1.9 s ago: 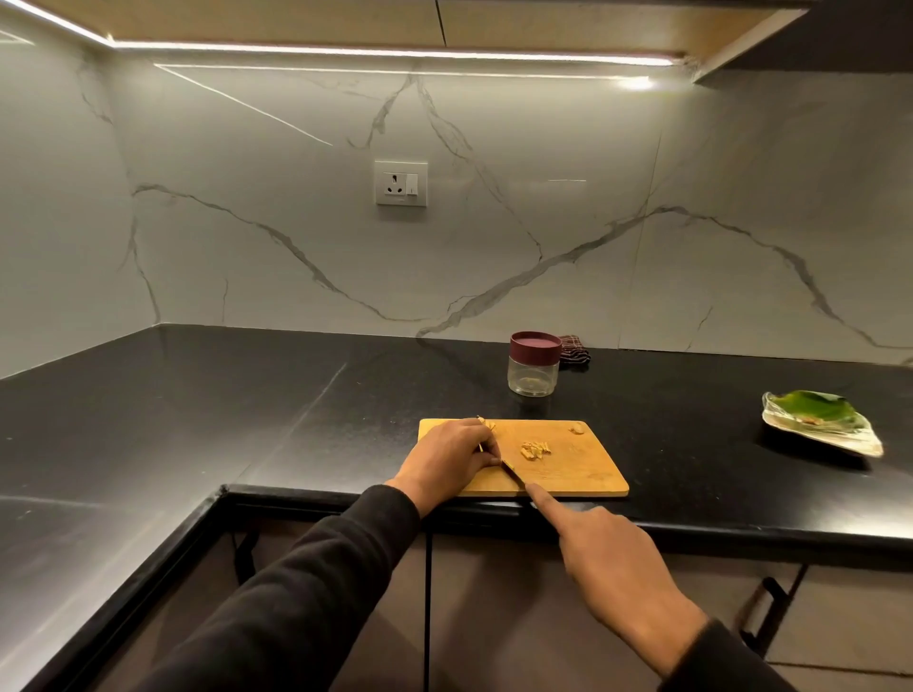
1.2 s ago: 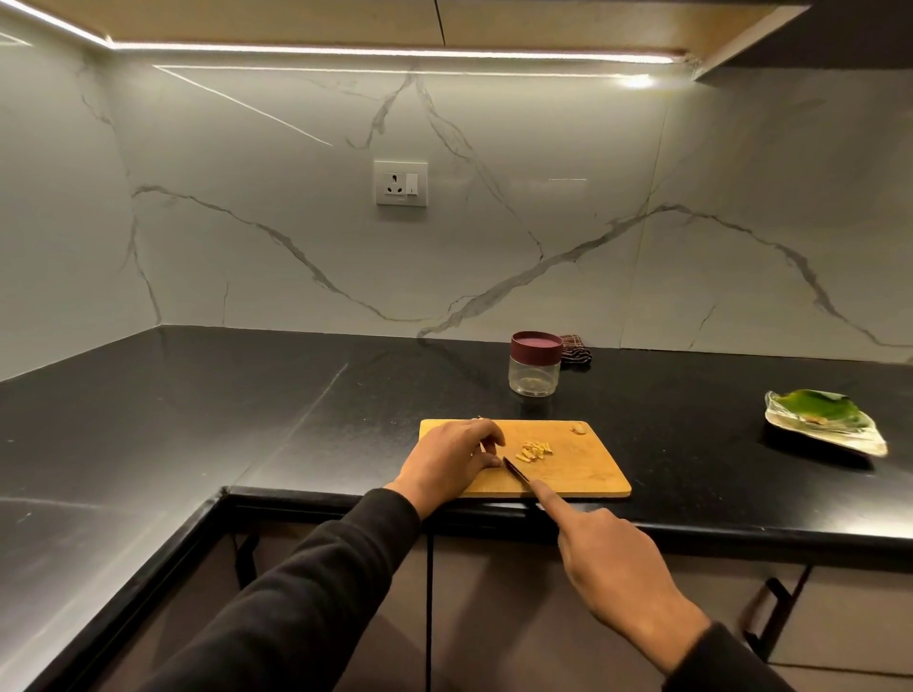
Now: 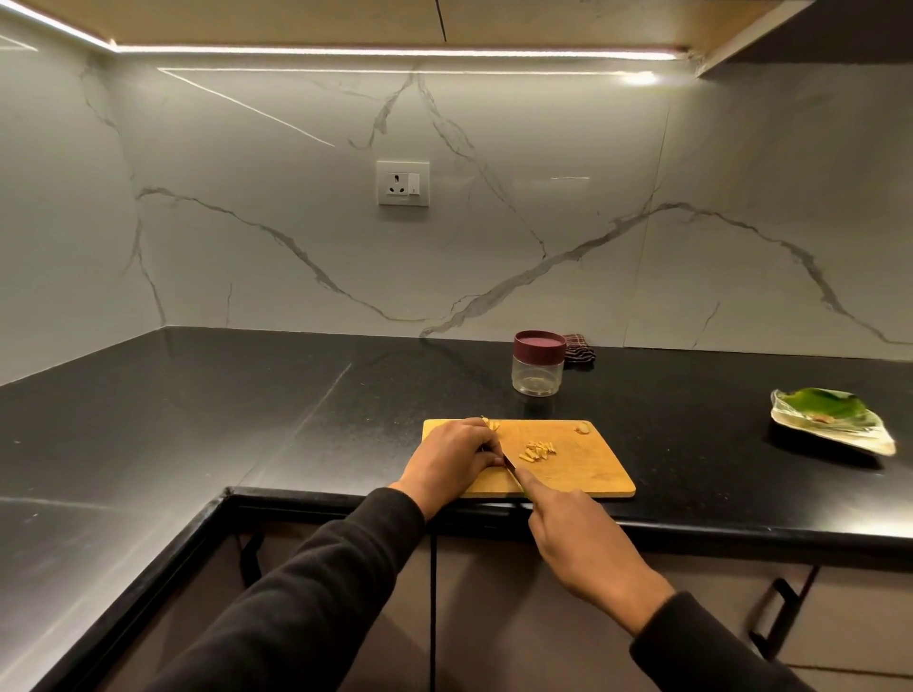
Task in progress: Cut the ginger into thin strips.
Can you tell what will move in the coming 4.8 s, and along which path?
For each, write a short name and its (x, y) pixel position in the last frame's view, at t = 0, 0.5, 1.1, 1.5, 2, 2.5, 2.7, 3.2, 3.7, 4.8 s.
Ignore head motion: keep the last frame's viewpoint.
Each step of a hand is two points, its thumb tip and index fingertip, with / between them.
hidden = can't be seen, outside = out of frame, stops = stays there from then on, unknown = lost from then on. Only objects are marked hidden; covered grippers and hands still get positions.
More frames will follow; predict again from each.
small knife with green handle: (512, 468) (522, 477) (519, 473) (510, 466) (521, 467) (537, 458) stops
left hand: (501, 452)/(502, 450) (499, 450)/(502, 450) (500, 453)/(522, 437) (482, 435)/(489, 419) (475, 435)/(489, 430) (480, 434)/(491, 430) (483, 434)/(490, 426) (494, 438)/(485, 436) (494, 440)/(489, 427) (480, 429)/(481, 411)
right hand: (526, 496)/(517, 444) (571, 508)/(542, 444) (567, 514)/(537, 450) (536, 502)/(525, 450) (550, 492)/(534, 442) (560, 474)/(539, 436) stops

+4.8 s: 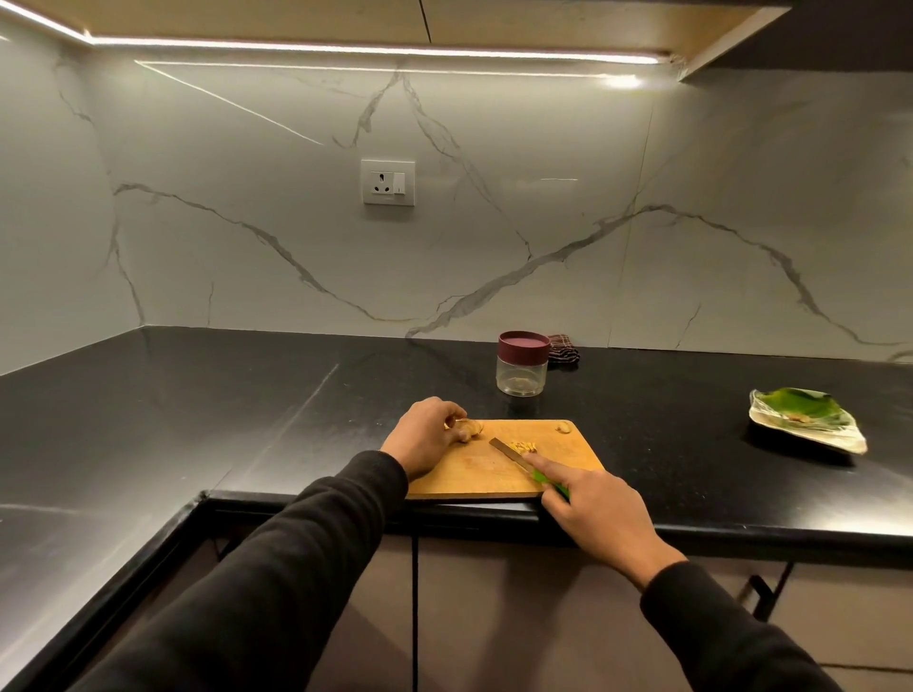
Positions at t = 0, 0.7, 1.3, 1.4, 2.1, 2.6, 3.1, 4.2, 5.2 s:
small knife with green handle: (518, 459) (518, 459) (519, 459) (518, 458) (518, 460) (510, 459) (505, 466) (496, 476) (497, 476)
ginger slice: hidden hidden (453, 424) (449, 415) (471, 458) (478, 472) stops
left hand: (463, 430)/(465, 412) (473, 428)/(469, 418) (450, 421)/(462, 416) (446, 416)/(458, 406) (477, 462)/(485, 452) (485, 466)/(483, 457) (482, 460)/(489, 461) (482, 450)/(488, 454) (474, 454)/(505, 441)
right hand: (539, 475)/(522, 438) (539, 473)/(522, 438) (540, 473)/(523, 437) (540, 473)/(523, 437) (539, 473)/(524, 436) (532, 484)/(518, 434) (523, 496)/(512, 442) (502, 497)/(495, 444) (535, 521)/(509, 453)

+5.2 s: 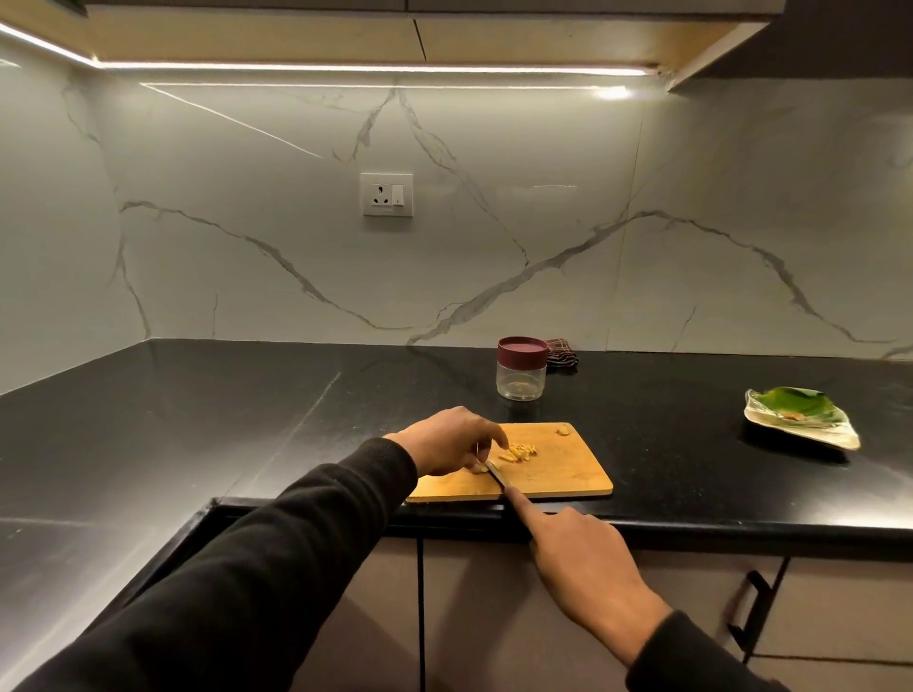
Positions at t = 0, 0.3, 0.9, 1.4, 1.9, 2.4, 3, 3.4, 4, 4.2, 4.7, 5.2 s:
left hand: (475, 457)/(505, 444) (476, 452)/(493, 448) (478, 459)/(487, 460) (478, 460)/(486, 461) (477, 459)/(483, 461) (480, 461)/(491, 457) (476, 459)/(485, 460) stops
right hand: (536, 520)/(509, 455) (535, 504)/(520, 452) (515, 500)/(504, 451) (501, 493)/(492, 447) (516, 515)/(504, 459) (537, 521)/(511, 458) (528, 511)/(515, 455) (512, 501)/(502, 448) (502, 497)/(491, 447) (506, 500)/(492, 452) (503, 506)/(493, 453) (556, 521)/(517, 457)

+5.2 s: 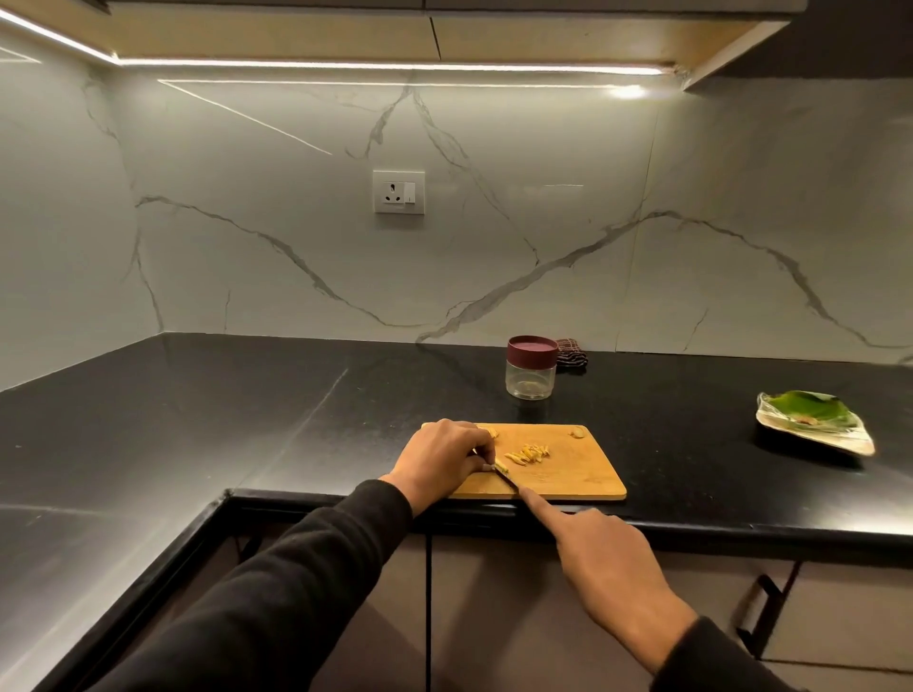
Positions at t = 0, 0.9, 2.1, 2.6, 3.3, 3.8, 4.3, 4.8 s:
small knife with green handle: (506, 479) (517, 475) (500, 475) (508, 479) (511, 476) (507, 474) (510, 473) (523, 464)
left hand: (489, 457)/(493, 454) (491, 459)/(495, 456) (489, 457)/(492, 456) (489, 459)/(493, 456) (491, 459)/(498, 444) (490, 460)/(491, 429) (478, 451)/(482, 433) (478, 452)/(483, 435)
right hand: (567, 519)/(527, 455) (544, 508)/(533, 453) (518, 501)/(507, 450) (559, 514)/(525, 457) (547, 501)/(531, 447) (531, 503)/(525, 450) (534, 501)/(526, 447) (548, 481)/(537, 435)

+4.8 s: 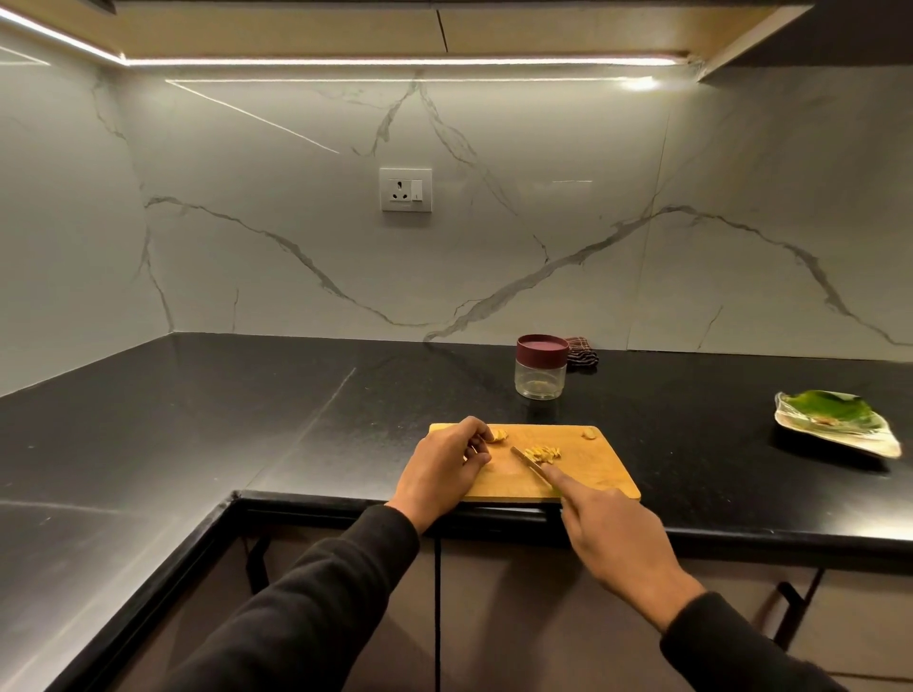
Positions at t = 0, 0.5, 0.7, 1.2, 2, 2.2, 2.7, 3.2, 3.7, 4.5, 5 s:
small knife with green handle: (534, 467) (539, 463) (537, 464) (537, 463) (539, 462) (539, 463) (536, 467) (517, 475) (509, 475) (510, 488) (522, 482)
ginger slice: hidden hidden hidden (486, 434) (489, 456) (492, 471) stops
left hand: (487, 454)/(492, 437) (493, 440)/(488, 425) (500, 434)/(500, 409) (493, 433)/(492, 421) (495, 452)/(502, 443) (496, 459)/(504, 456) (492, 470)/(495, 459) (494, 468)/(499, 464) (498, 464)/(504, 459) (494, 463)/(507, 459) (490, 465)/(508, 450)
right hand: (560, 485)/(548, 437) (565, 483)/(552, 438) (564, 482)/(550, 438) (566, 482)/(552, 438) (565, 482)/(553, 438) (565, 482)/(553, 438) (556, 491)/(547, 442) (534, 502)/(526, 449) (518, 498)/(508, 447) (542, 530)/(520, 465) (551, 515)/(538, 455)

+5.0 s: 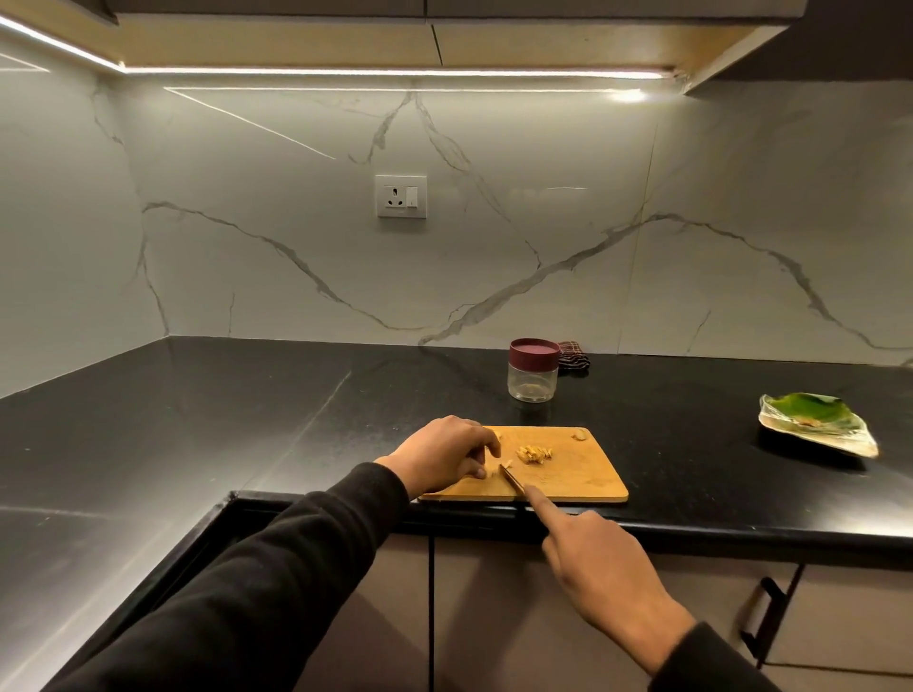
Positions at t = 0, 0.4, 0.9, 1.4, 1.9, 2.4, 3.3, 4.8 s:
small knife with green handle: (514, 481) (516, 473) (501, 474) (497, 473) (499, 482) (502, 485) (502, 485) (494, 480)
right hand: (541, 512)/(529, 454) (539, 506)/(530, 452) (512, 496)/(502, 448) (508, 495)/(500, 446) (517, 510)/(506, 459) (545, 519)/(520, 461) (541, 520)/(521, 463) (514, 511)/(506, 460)

